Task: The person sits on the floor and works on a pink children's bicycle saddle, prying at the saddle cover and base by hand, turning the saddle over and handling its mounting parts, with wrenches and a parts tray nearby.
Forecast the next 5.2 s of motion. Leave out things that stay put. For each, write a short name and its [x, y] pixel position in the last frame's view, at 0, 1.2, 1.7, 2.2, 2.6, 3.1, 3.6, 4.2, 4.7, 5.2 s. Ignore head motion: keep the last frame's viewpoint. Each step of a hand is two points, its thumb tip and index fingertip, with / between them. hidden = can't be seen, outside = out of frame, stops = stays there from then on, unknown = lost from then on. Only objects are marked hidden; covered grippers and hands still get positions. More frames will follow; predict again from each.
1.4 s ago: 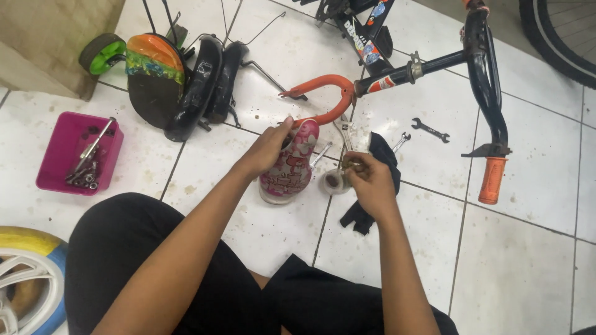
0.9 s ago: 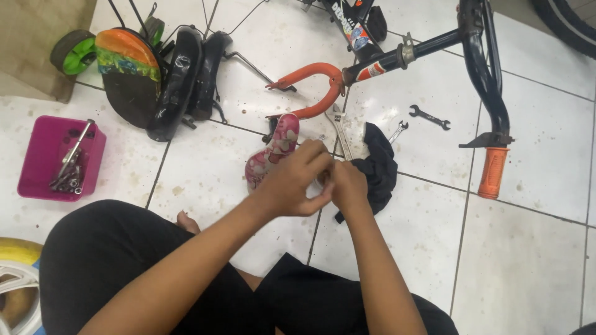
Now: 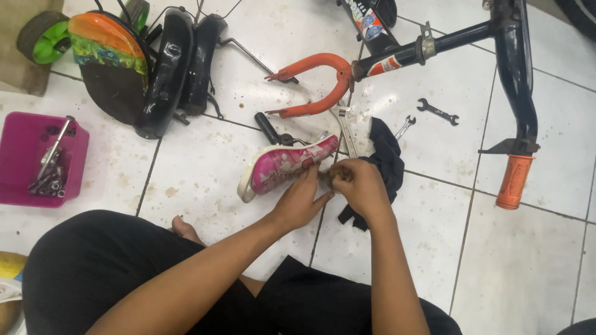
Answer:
pink children's bicycle saddle: [284, 166] [284, 166] [284, 166] [284, 166] [284, 166] [284, 166] [284, 166] [284, 166] [296, 141] [300, 155]
small brownish sponge: [339, 174] [334, 175] [335, 174] [338, 174] [334, 173] [332, 173] [335, 173] [345, 174] [344, 171] [348, 163]
left hand: [327, 193]/[318, 163] [330, 190]/[333, 162] [331, 190]/[333, 162] [331, 189]/[333, 161] [331, 188]/[334, 161] [331, 188]/[335, 160] [331, 187]/[334, 160] [313, 185]/[327, 155] [283, 167]/[280, 125] [279, 167]/[287, 134]
right hand: [339, 180]/[332, 171] [342, 178]/[335, 169] [341, 179]/[335, 173] [343, 179]/[342, 171] [335, 179]/[331, 172] [333, 179]/[328, 177] [338, 178]/[334, 174] [335, 176]/[341, 166] [332, 175]/[338, 166] [337, 167]/[346, 147]

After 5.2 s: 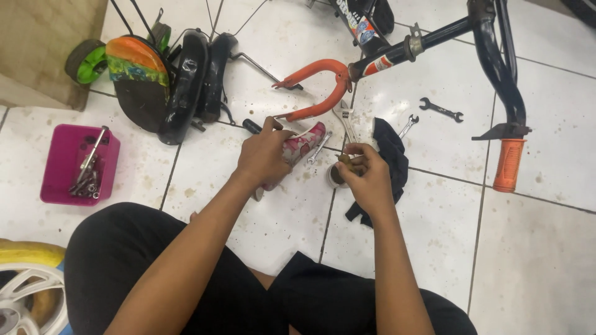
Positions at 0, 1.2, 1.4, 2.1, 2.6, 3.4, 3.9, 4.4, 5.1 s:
pink children's bicycle saddle: [296, 149] [305, 170] [306, 175] [320, 189] [319, 189] [315, 176] [311, 168] stops
small brownish sponge: [349, 163] [329, 144] [335, 130] [362, 121] [367, 146] [345, 155] [338, 156] [332, 155] [320, 144]
left hand: [283, 168]/[291, 137] [308, 190]/[302, 155] [311, 193]/[306, 157] [317, 206]/[325, 169] [315, 205]/[328, 173] [310, 195]/[322, 161] [305, 187]/[317, 152] [312, 189]/[323, 155] [314, 183]/[322, 151]
right hand: [338, 166]/[347, 148] [328, 150]/[329, 144] [334, 135]/[336, 129] [362, 124]/[363, 123] [364, 150]/[367, 148] [343, 159]/[345, 159] [331, 166]/[330, 163] [330, 166]/[327, 163] [329, 154]/[318, 146]

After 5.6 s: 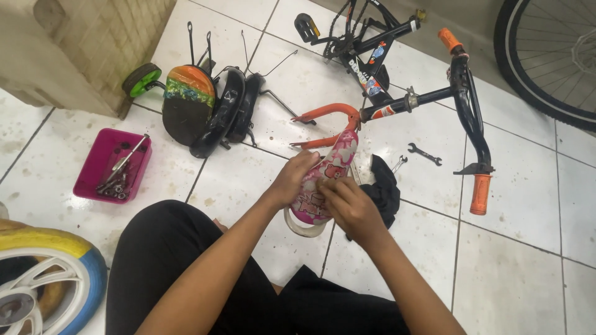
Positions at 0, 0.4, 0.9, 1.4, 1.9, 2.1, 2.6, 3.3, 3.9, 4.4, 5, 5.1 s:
pink children's bicycle saddle: [321, 180] [321, 174] [323, 172] [318, 164] [316, 162] [313, 161] [315, 160] [312, 157] [309, 158] [317, 162] [320, 170] [321, 169]
small brownish sponge: [321, 183] [308, 195] [301, 194] [315, 174] [318, 191] [319, 192] [329, 193] [310, 202] [318, 199] [298, 205] [321, 190] [308, 201]
left hand: [318, 156]/[327, 170] [311, 147]/[323, 170] [305, 143]/[319, 166] [317, 149]/[318, 162] [312, 145]/[315, 160] [307, 144]/[311, 160] [306, 141]/[309, 157] [300, 140]/[304, 155] [297, 137]/[304, 153] [312, 145]/[316, 160] [319, 155]/[321, 168] [319, 155]/[321, 168]
right hand: [325, 193]/[319, 186] [313, 205]/[306, 200] [304, 204]/[299, 201] [320, 180]/[316, 179] [321, 198]/[318, 197] [324, 198]/[319, 197] [334, 198]/[328, 197] [315, 207]/[307, 207] [323, 205]/[315, 205] [305, 213]/[295, 212] [328, 195]/[323, 193] [310, 207]/[304, 205]

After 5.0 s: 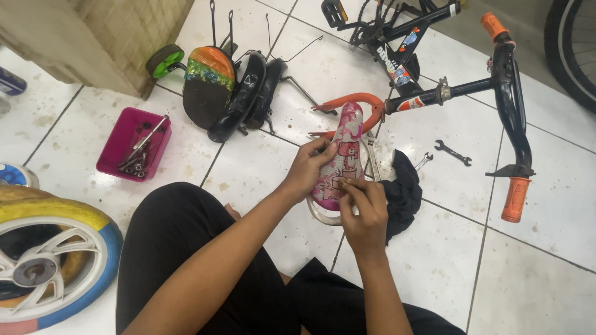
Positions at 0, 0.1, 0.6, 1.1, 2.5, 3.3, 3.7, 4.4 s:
pink children's bicycle saddle: [341, 162] [342, 161] [338, 161] [340, 168] [338, 186] [337, 190] [335, 195] [335, 195]
small brownish sponge: [341, 182] [326, 193] [354, 186] [361, 180] [382, 171] [390, 164] [398, 160] [395, 160]
left hand: [342, 146]/[342, 160] [342, 147]/[342, 160] [335, 140]/[339, 150] [340, 147]/[346, 155] [353, 187]/[343, 179] [353, 191]/[345, 181] [351, 199]/[342, 187] [350, 194]/[342, 185]
right hand: [348, 189]/[342, 186] [328, 199]/[322, 197] [359, 192]/[352, 192] [368, 183]/[368, 179] [382, 178]/[384, 176] [390, 170]/[393, 165] [399, 168]/[402, 162] [396, 168]/[395, 163]

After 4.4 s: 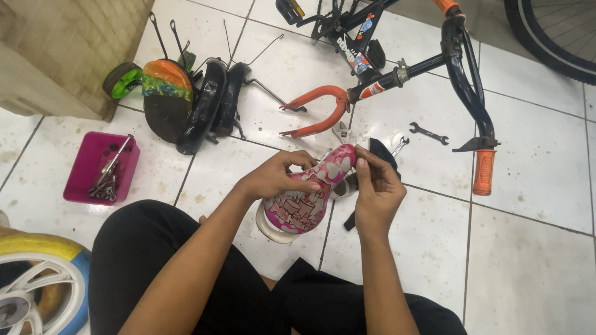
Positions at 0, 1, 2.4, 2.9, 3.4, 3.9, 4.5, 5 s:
pink children's bicycle saddle: [305, 194] [303, 179] [304, 185] [303, 177] [296, 163] stops
small brownish sponge: [359, 152] [325, 168] [327, 169] [325, 169] [326, 179] [329, 172] stops
left hand: [320, 191]/[313, 183] [312, 167]/[305, 168] [317, 170]/[310, 171] [315, 161]/[310, 164] [303, 149]/[305, 150] [301, 150]/[306, 145] [298, 147]/[304, 142] [295, 144]/[301, 138]
right hand: [360, 160]/[360, 155] [323, 175]/[327, 170] [329, 176]/[330, 168] [326, 179]/[328, 171] [326, 187]/[328, 178] [331, 178]/[332, 171] stops

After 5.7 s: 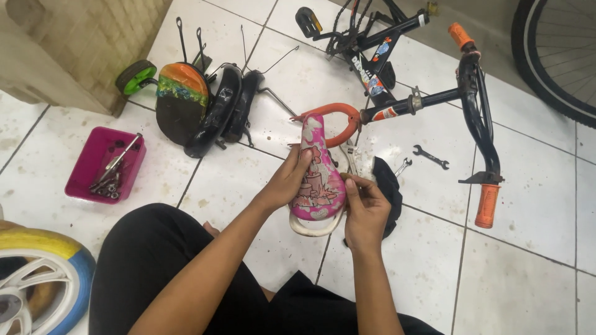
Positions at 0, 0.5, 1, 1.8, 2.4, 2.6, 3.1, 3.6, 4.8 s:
pink children's bicycle saddle: [317, 175] [300, 175] [301, 173] [307, 182] [302, 179] [304, 186] stops
small brownish sponge: [346, 177] [320, 180] [323, 178] [324, 177] [358, 185] [341, 203] [333, 201] [348, 197] [341, 199]
left hand: [312, 151]/[316, 147] [308, 155]/[296, 149] [308, 159]/[300, 146] [318, 168]/[318, 152] [317, 166]/[306, 146] [317, 176]/[305, 157] stops
right hand: [346, 182]/[347, 177] [320, 187]/[320, 183] [322, 182]/[322, 179] [322, 184]/[323, 178] [363, 195]/[365, 189] [346, 212]/[345, 205] [341, 205]/[335, 203] [347, 199]/[343, 192] [343, 200]/[343, 195]

